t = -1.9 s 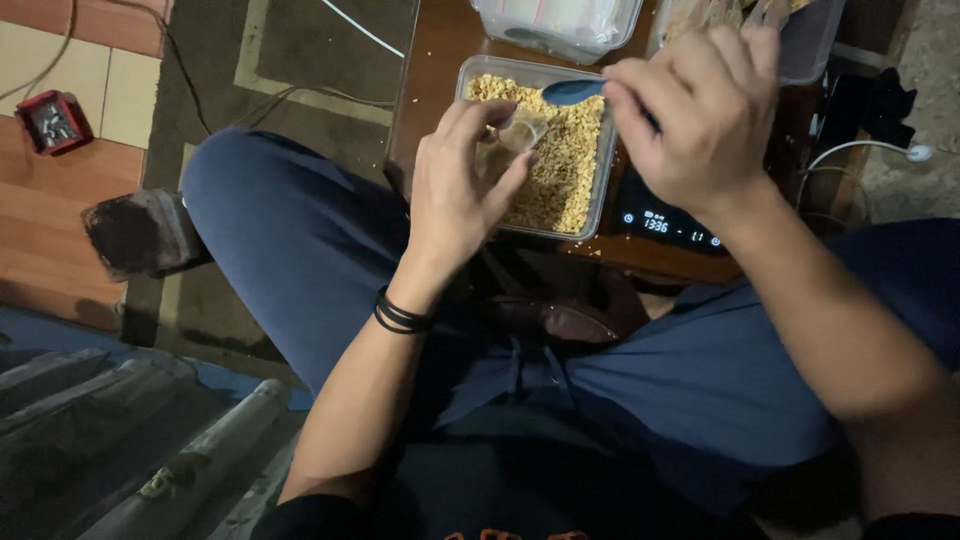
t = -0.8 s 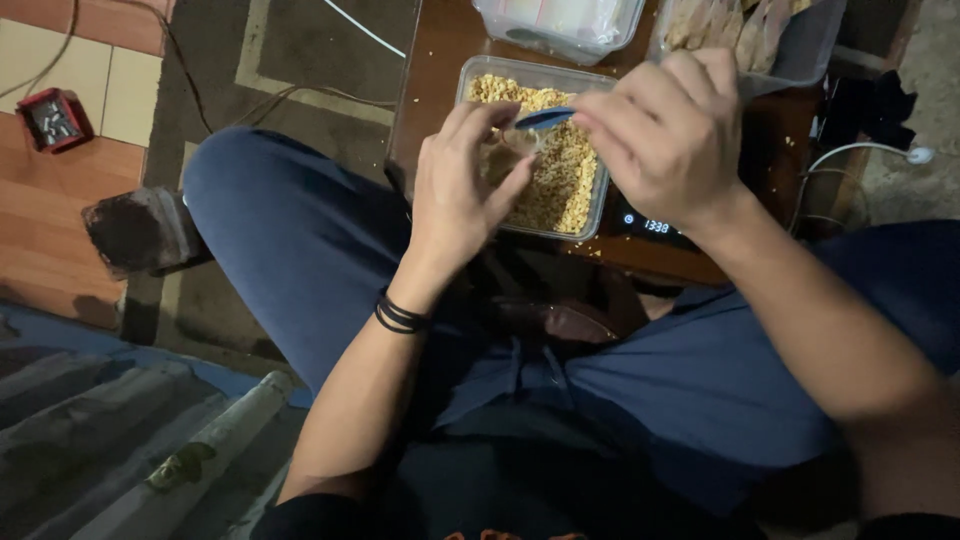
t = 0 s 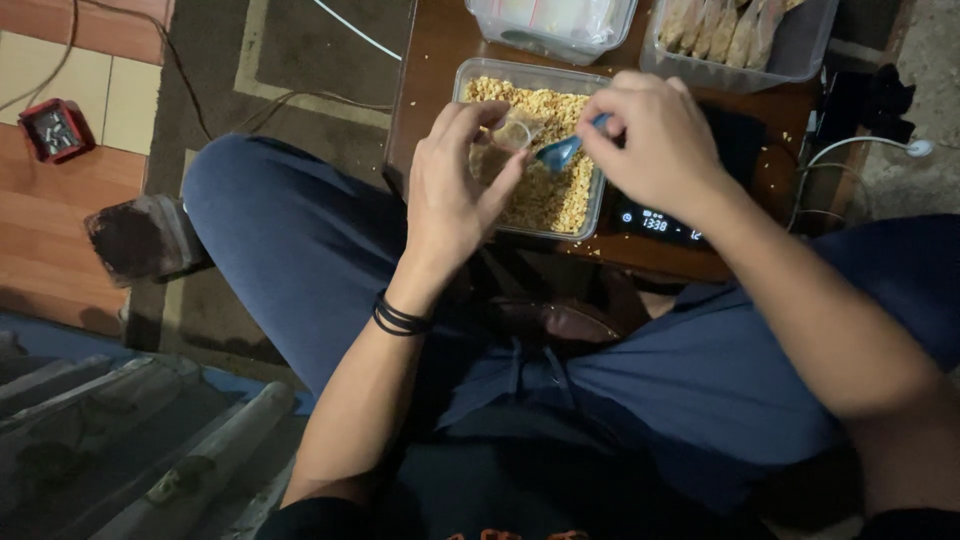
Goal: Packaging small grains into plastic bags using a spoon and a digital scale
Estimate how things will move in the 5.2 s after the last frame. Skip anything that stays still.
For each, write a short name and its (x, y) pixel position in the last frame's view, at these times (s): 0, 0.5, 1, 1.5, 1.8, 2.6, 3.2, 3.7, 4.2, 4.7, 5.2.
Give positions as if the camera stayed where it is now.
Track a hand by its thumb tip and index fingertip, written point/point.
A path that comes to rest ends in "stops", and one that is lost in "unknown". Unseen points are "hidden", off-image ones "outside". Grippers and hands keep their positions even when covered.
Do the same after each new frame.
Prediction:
blue plastic spoon: (574, 144) (559, 114) (592, 112) (562, 154) (564, 153) (581, 92) (573, 135) (573, 94) (573, 118) (574, 124) (553, 101)
small clear plastic bag: (501, 144) (504, 149) (476, 122) (479, 122) (483, 130) (496, 148) (489, 138) (498, 145) (488, 134) (489, 140) (493, 144)
left hand: (526, 153)/(511, 113) (533, 158)/(515, 112) (503, 120)/(477, 90) (503, 126)/(477, 88) (515, 136)/(484, 81) (524, 155)/(501, 91) (514, 145)/(491, 89) (524, 160)/(500, 91) (511, 143)/(488, 86) (517, 146)/(489, 86) (522, 152)/(497, 86)
right hand: (583, 130)/(582, 133) (569, 105)/(579, 98) (613, 89)/(617, 99) (570, 138)/(571, 143) (572, 135)/(570, 146) (599, 84)/(610, 78) (580, 119)/(583, 129) (594, 75)/(598, 86) (579, 101)/(584, 107) (585, 110)/(582, 120) (560, 96)/(568, 90)

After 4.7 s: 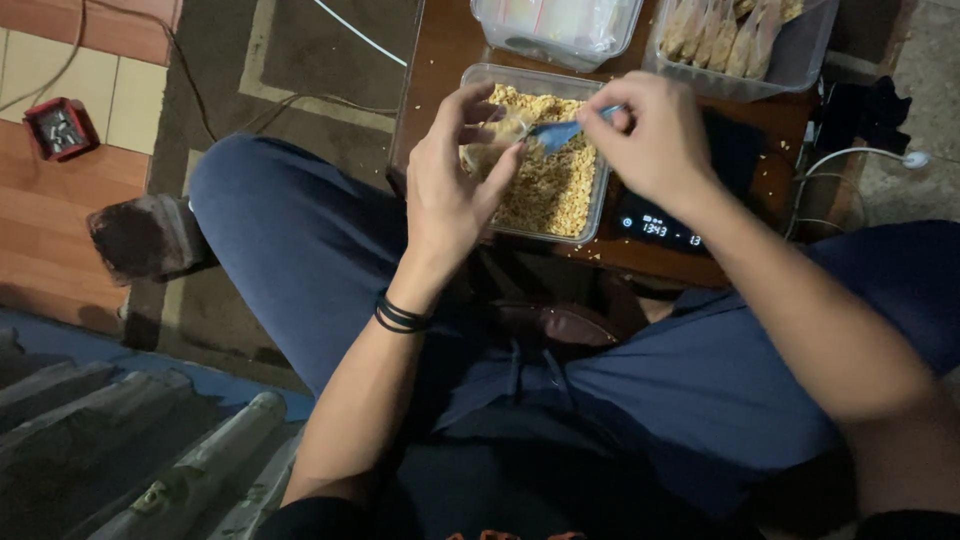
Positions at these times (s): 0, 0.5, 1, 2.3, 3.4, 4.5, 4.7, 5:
blue plastic spoon: (576, 127) (557, 103) (570, 118) (598, 105) (585, 81) (604, 80) (570, 101) (582, 88)
right hand: (587, 114)/(584, 124) (563, 99)/(571, 93) (575, 103)/(578, 109) (599, 94)/(610, 91) (597, 70)/(609, 68) (619, 59)/(616, 74) (581, 91)/(585, 93) (594, 76)/(605, 76)

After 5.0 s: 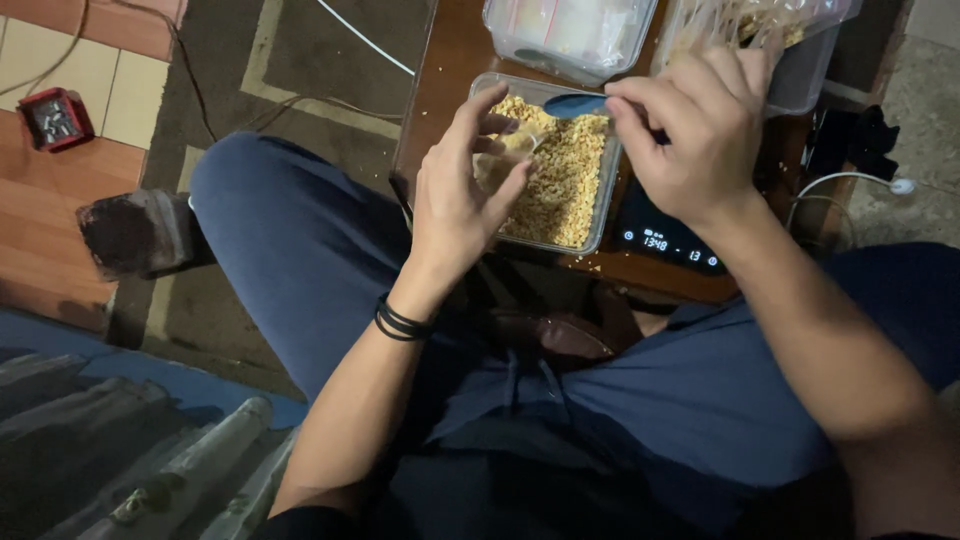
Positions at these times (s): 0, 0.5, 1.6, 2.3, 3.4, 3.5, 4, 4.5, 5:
blue plastic spoon: (594, 104) (583, 144) (581, 112) (610, 101) (582, 150) (594, 134) (565, 121) (589, 131) (577, 141)
small clear plastic bag: (510, 150) (505, 148) (502, 143) (507, 149) (511, 148) (508, 148) (507, 154) (488, 136) (503, 145)
left hand: (531, 165)/(506, 87) (527, 163)/(504, 78) (521, 154)/(493, 81) (528, 164)/(498, 87) (528, 167)/(501, 87) (527, 166)/(501, 87) (533, 170)/(504, 87) (518, 149)/(471, 85) (521, 163)/(496, 136)
right hand: (606, 92)/(617, 93) (590, 143)/(595, 141) (585, 104)/(593, 101) (621, 85)/(620, 106) (590, 135)/(590, 144) (602, 115)/(603, 131) (578, 116)/(588, 109) (597, 117)/(603, 126) (579, 129)/(583, 138)

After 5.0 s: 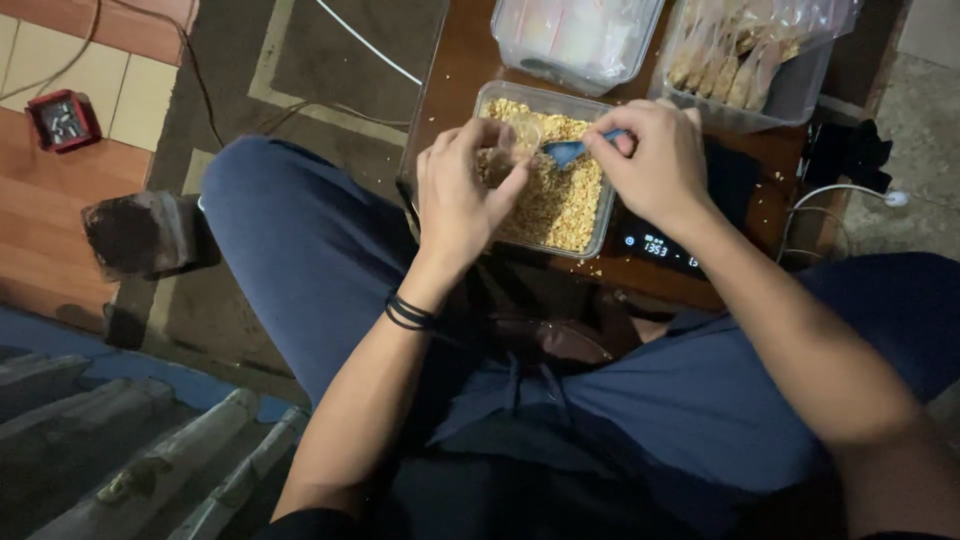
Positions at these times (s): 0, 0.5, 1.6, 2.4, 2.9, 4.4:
blue plastic spoon: (581, 147) (637, 98) (612, 135) (642, 103) (615, 121) (595, 131)
small clear plastic bag: (510, 148) (533, 137) (534, 136) (545, 156) (541, 145) (553, 158)
left hand: (527, 166)/(503, 139) (548, 157)/(523, 123) (546, 152)/(518, 121) (570, 168)/(531, 151) (555, 166)/(528, 132) (571, 173)/(546, 134)
right hand: (583, 135)/(586, 144) (650, 85)/(646, 91) (614, 122)/(622, 121) (654, 90)/(654, 98) (631, 105)/(632, 116) (611, 125)/(615, 120)

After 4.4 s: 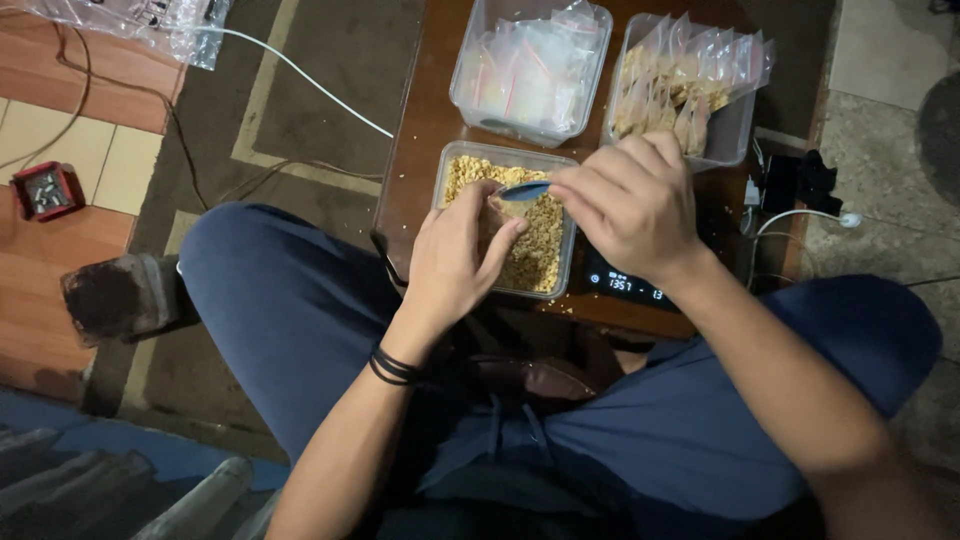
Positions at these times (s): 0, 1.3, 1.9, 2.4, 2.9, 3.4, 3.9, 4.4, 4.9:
blue plastic spoon: (542, 187) (536, 185) (567, 171) (548, 204) (568, 160) (567, 172) (560, 186) (541, 182) (556, 184)
small clear plastic bag: (507, 213) (497, 214) (484, 201) (483, 196) (498, 203) (492, 202) (491, 201) (499, 210) (492, 204)
left hand: (524, 225)/(499, 191) (515, 225)/(492, 192) (500, 212)/(476, 193) (497, 209)/(472, 188) (513, 222)/(490, 190) (508, 218)/(484, 185) (507, 218)/(483, 185) (515, 224)/(495, 191) (508, 220)/(486, 191)
right hand: (555, 182)/(559, 177) (551, 180)/(556, 172) (581, 157)/(584, 163) (553, 191)/(556, 192) (583, 143)/(589, 151) (570, 158)/(580, 154) (565, 174)/(569, 175) (552, 166)/(561, 165) (557, 173)/(562, 166)

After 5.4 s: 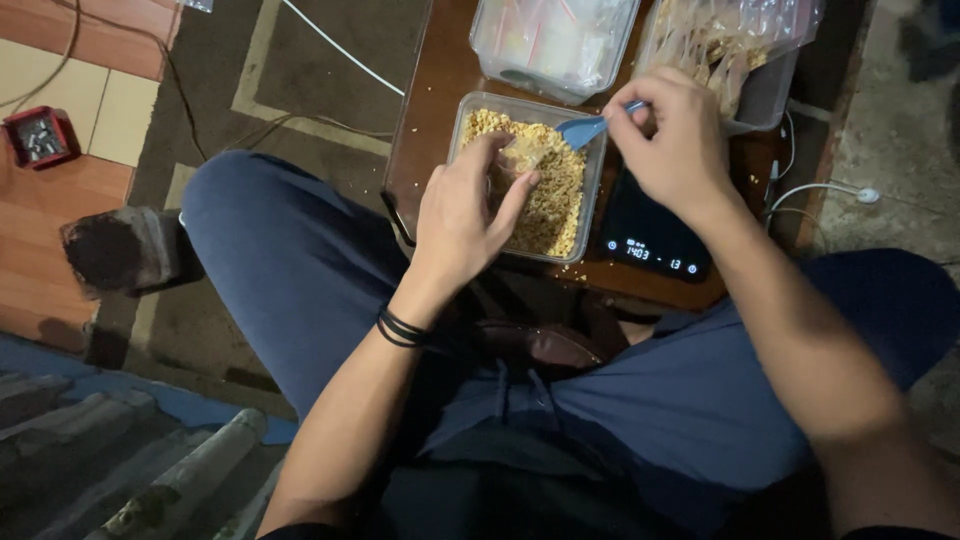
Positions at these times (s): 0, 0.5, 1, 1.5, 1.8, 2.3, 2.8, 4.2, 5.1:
blue plastic spoon: (598, 125) (568, 137) (574, 130) (579, 129) (605, 105) (575, 120) (554, 148) (566, 160) (567, 125)
right hand: (614, 109)/(612, 119) (582, 128)/(595, 124) (579, 116)/(587, 119) (589, 121)/(592, 125) (621, 84)/(613, 97) (593, 118)/(606, 110) (556, 142)/(558, 133) (575, 152)/(577, 151) (586, 120)/(597, 117)

